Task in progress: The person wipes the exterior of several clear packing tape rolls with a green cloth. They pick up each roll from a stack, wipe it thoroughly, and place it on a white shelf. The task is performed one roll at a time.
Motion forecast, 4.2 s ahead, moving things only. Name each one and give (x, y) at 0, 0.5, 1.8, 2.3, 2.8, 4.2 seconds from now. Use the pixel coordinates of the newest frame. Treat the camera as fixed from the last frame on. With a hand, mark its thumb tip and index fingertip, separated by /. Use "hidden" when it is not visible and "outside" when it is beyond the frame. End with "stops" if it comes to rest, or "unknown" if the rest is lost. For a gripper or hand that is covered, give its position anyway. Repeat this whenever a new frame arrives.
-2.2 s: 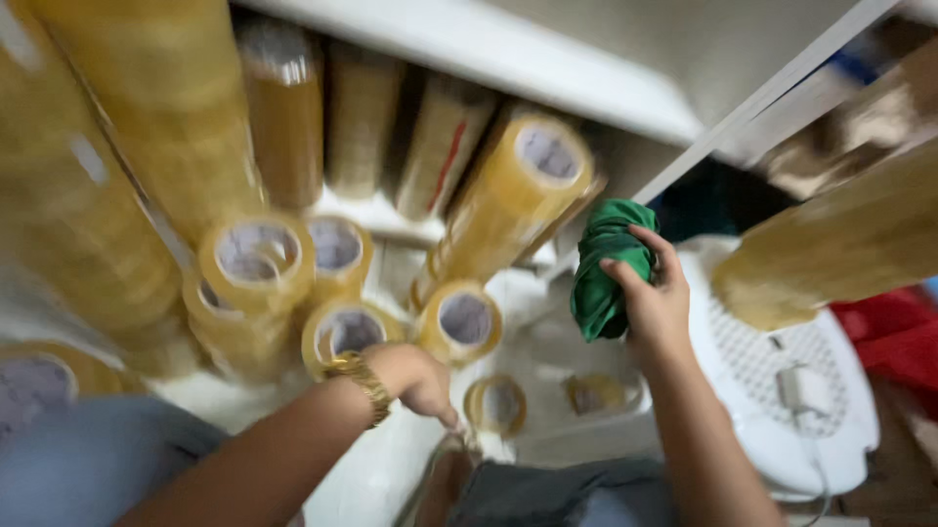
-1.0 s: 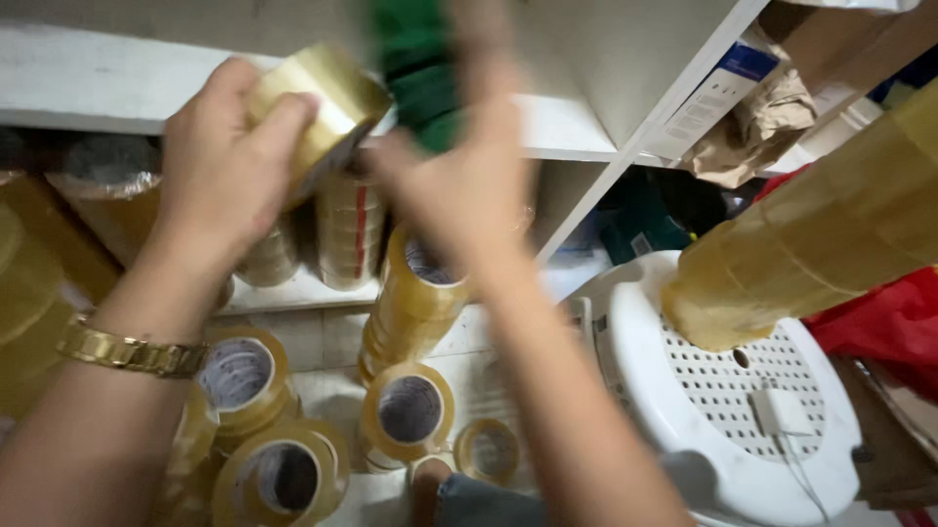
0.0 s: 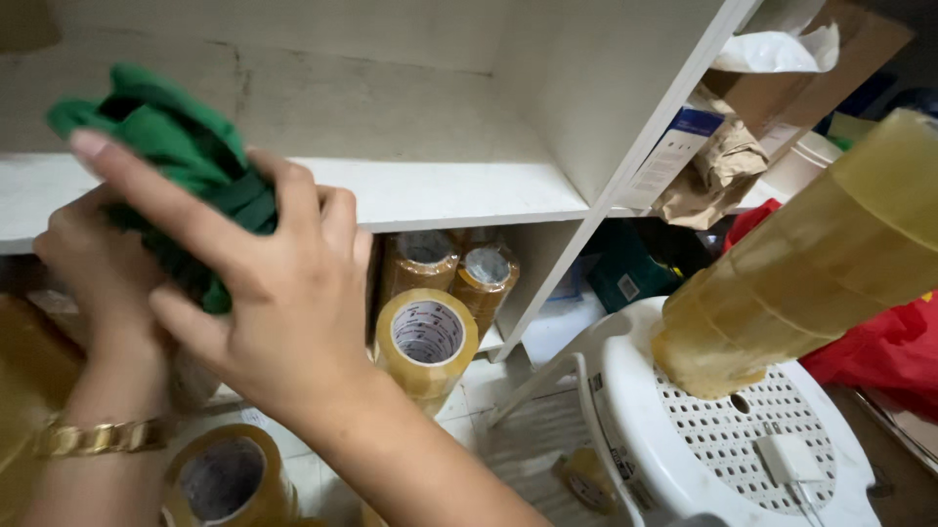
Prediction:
green cloth: (173, 168) (144, 195) (326, 205) (296, 200) (381, 243) (253, 244)
clear packing tape roll: hidden hidden (246, 204) (187, 207) (218, 192) (196, 247)
left hand: (161, 195)/(155, 262) (129, 211)/(153, 235) (228, 218)/(222, 224) (179, 169)/(123, 221) (195, 136)/(173, 202) (187, 136)/(177, 208)
right hand: (152, 294)/(120, 169) (138, 343)/(71, 231) (306, 244)/(337, 127) (280, 262)/(279, 141) (440, 202)/(367, 217) (269, 328)/(298, 231)

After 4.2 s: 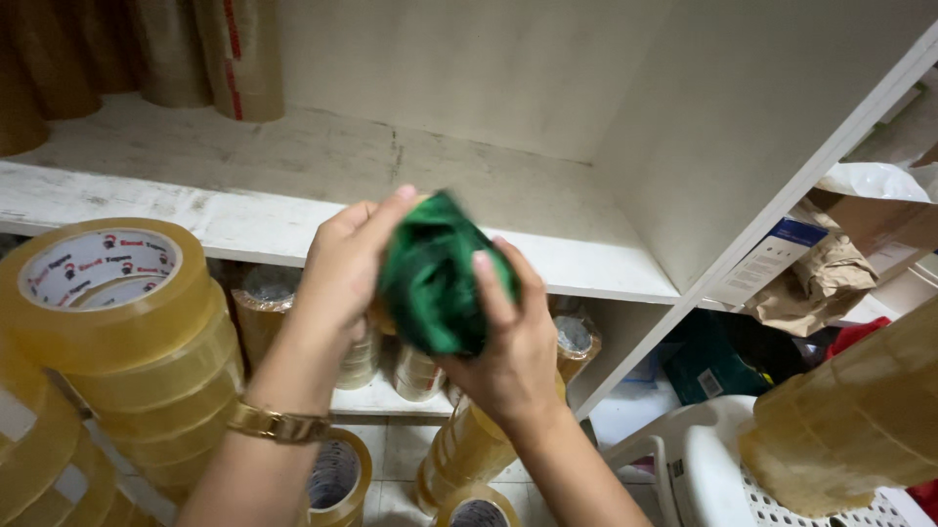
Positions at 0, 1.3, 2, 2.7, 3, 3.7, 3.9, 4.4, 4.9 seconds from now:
green cloth: (440, 275) (432, 267) (491, 271) (483, 283) (449, 259) (486, 256) (498, 272) (501, 256) (497, 242)
clear packing tape roll: (387, 271) (364, 245) (426, 245) (403, 263) (376, 265) (416, 261) (426, 255) (436, 262) (425, 239)
left hand: (413, 197)/(395, 243) (410, 212)/(367, 238) (443, 207)/(397, 232) (413, 227)/(384, 267) (408, 233)/(379, 272) (424, 230)/(398, 255) (405, 210)/(401, 236) (488, 245)/(409, 273) (457, 227)/(377, 223)
right hand: (425, 339)/(485, 271) (397, 326)/(424, 229) (447, 311)/(497, 199) (456, 316)/(477, 229) (425, 334)/(441, 229) (453, 310)/(482, 230) (464, 298)/(497, 241) (487, 283)/(494, 253) (462, 297)/(501, 223)

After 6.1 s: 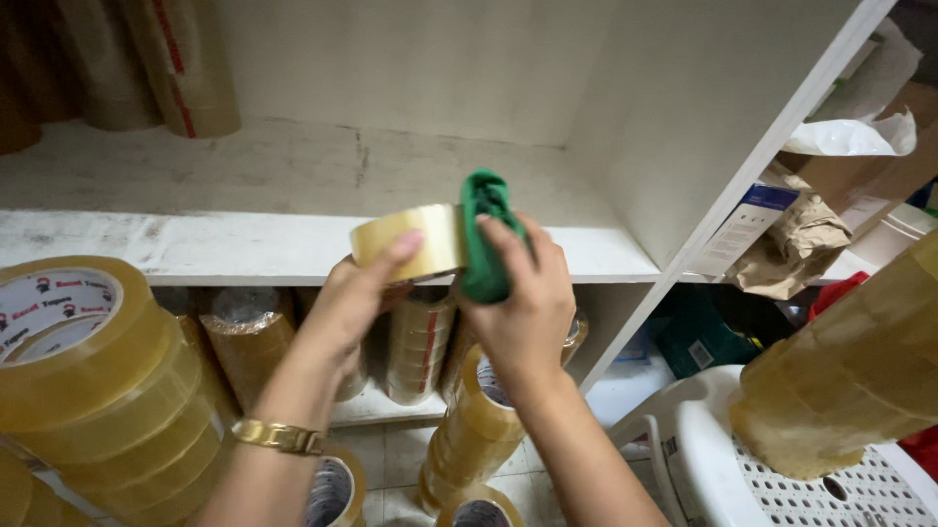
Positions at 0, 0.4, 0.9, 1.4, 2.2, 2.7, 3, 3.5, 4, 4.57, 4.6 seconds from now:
green cloth: (487, 234) (472, 313) (405, 289) (389, 300) (428, 293) (454, 297) (458, 299) (478, 288) (475, 303) (435, 310) (432, 318)
clear packing tape roll: (409, 244) (387, 221) (365, 206) (400, 231) (441, 252) (425, 279) (419, 284) (441, 260) (454, 230) (406, 237) (400, 236)
left hand: (432, 249)/(415, 262) (328, 208)/(385, 238) (317, 184)/(383, 223) (359, 215)/(424, 264) (402, 281)/(397, 243) (431, 341)/(435, 232) (445, 358)/(430, 238) (383, 326)/(458, 235) (400, 312)/(472, 239) (387, 236)/(402, 233) (372, 235)/(402, 228)
right hand: (472, 285)/(484, 227) (429, 288)/(465, 259) (398, 365)/(386, 280) (380, 367)/(379, 281) (399, 353)/(406, 261) (414, 357)/(473, 273) (425, 382)/(445, 274) (466, 335)/(474, 266) (456, 299)/(474, 279) (416, 312)/(436, 272) (408, 308)/(428, 276)

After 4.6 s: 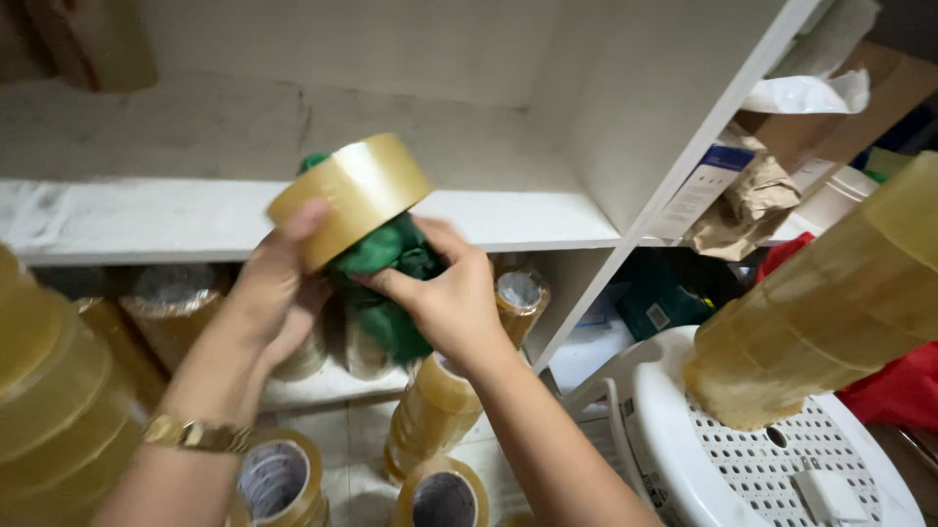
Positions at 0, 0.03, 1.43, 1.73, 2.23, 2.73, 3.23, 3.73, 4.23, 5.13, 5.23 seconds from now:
green cloth: (384, 278) (381, 287) (371, 288) (374, 264) (382, 272) (522, 233) (521, 265) (559, 294) (308, 356) (320, 349) (376, 329)
clear packing tape roll: (349, 199) (342, 198) (330, 193) (352, 205) (361, 219) (300, 189) (322, 208) stops
clear packing tape roll: (451, 375) (451, 375) (451, 375) (451, 375) (451, 375) (451, 375) (451, 375) (453, 356) (394, 357) (275, 359) (305, 350)
left hand: (323, 196)/(346, 196) (306, 196)/(346, 191) (254, 196)/(353, 213) (342, 191)/(358, 219) (333, 173)/(341, 224) (344, 232)/(233, 186) (376, 245)/(251, 186) (441, 363)/(441, 358) (265, 323)/(290, 330) (266, 312)/(285, 326) (267, 310)/(282, 333)
right hand: (363, 281)/(384, 237) (353, 277)/(376, 241) (343, 269)/(374, 234) (370, 296)/(381, 237) (387, 310)/(386, 251) (509, 235)/(536, 215) (515, 245)/(530, 245) (548, 296)/(594, 287) (333, 441)/(305, 359) (331, 423)/(321, 351) (383, 391)/(388, 323)

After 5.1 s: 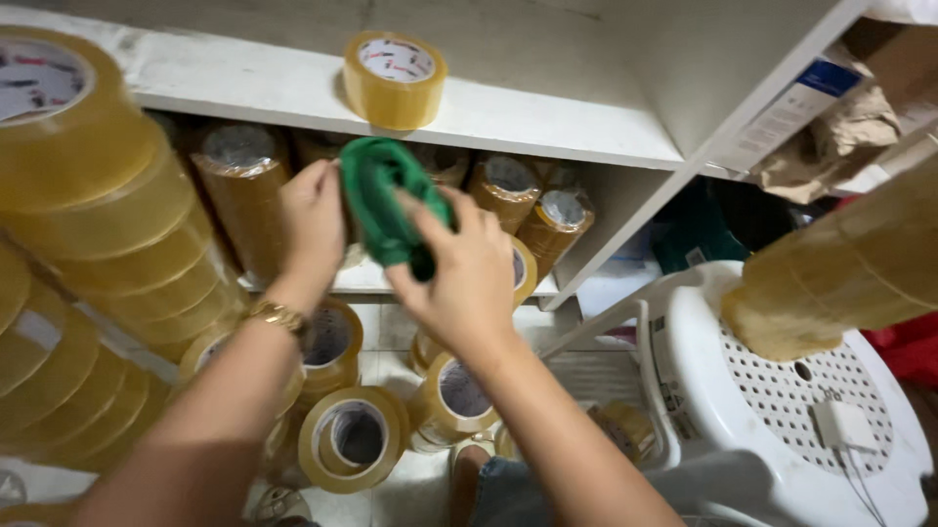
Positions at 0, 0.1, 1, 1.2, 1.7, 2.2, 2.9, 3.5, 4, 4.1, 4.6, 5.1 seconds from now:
green cloth: (393, 205) (443, 200) (481, 263) (448, 231) (408, 211) (480, 261) (486, 219) (485, 223) (485, 191) (458, 182) (467, 242) (465, 194)
clear packing tape roll: (349, 212) (374, 210) (406, 224) (397, 226) (408, 216) (422, 204) (408, 174) (408, 186) (422, 194) (396, 191) (394, 157) (414, 170)
left hand: (336, 177)/(352, 194) (336, 175)/(348, 200) (397, 194)/(395, 202) (390, 201)/(398, 202) (343, 177)/(355, 199) (406, 178)/(394, 189) (388, 142)/(371, 182) (431, 186)/(409, 179) (395, 169)/(384, 193) (408, 162)/(377, 186) (324, 123)/(361, 127) (386, 144)/(412, 169)
right hand: (396, 275)/(394, 206) (442, 258)/(454, 197) (467, 257)/(475, 224) (442, 270)/(452, 214) (416, 281)/(412, 221) (483, 251)/(482, 228) (478, 237)/(488, 209) (479, 239)/(486, 192) (481, 245)/(496, 196) (457, 253)/(464, 193) (456, 237)/(460, 211) (458, 231)/(482, 180)

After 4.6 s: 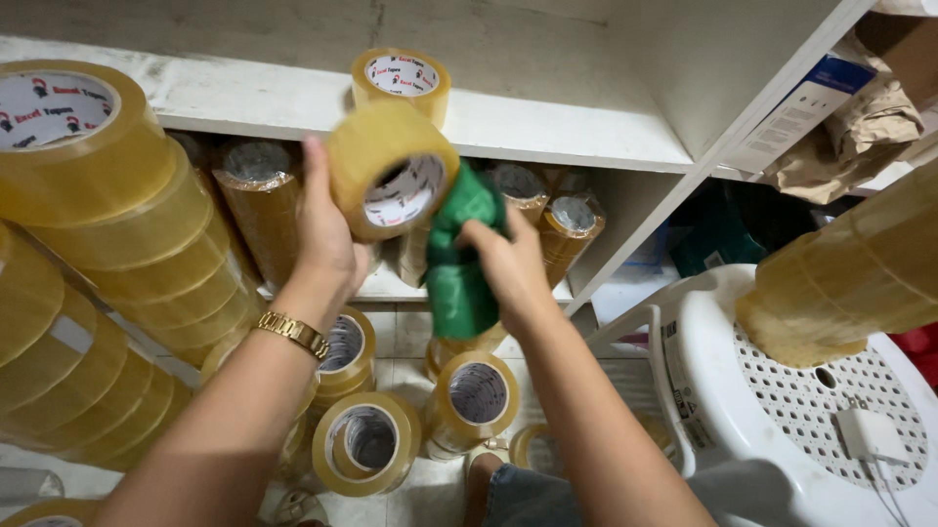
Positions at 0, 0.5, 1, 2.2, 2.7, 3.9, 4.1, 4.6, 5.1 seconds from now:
green cloth: (465, 252) (459, 204) (441, 236) (476, 214) (438, 259) (482, 277) (497, 236) (482, 242) (548, 225)
clear packing tape roll: (390, 171) (408, 183) (424, 196) (452, 169) (413, 186) (358, 151) (398, 195) (375, 170) (371, 40)
left hand: (319, 142)/(358, 143) (377, 160)/(409, 181) (392, 162)/(409, 202) (409, 210)/(424, 236) (390, 193)/(420, 193) (409, 215)/(301, 135) (407, 282)/(367, 159) (413, 251)/(326, 136) (432, 82)/(307, 45)
right hand: (452, 247)/(457, 221) (453, 241)/(476, 190) (450, 283)/(445, 215) (461, 242)/(502, 191) (437, 240)/(469, 225) (478, 270)/(495, 243) (497, 250)/(517, 215) (491, 276)/(502, 220) (541, 230)/(576, 205)

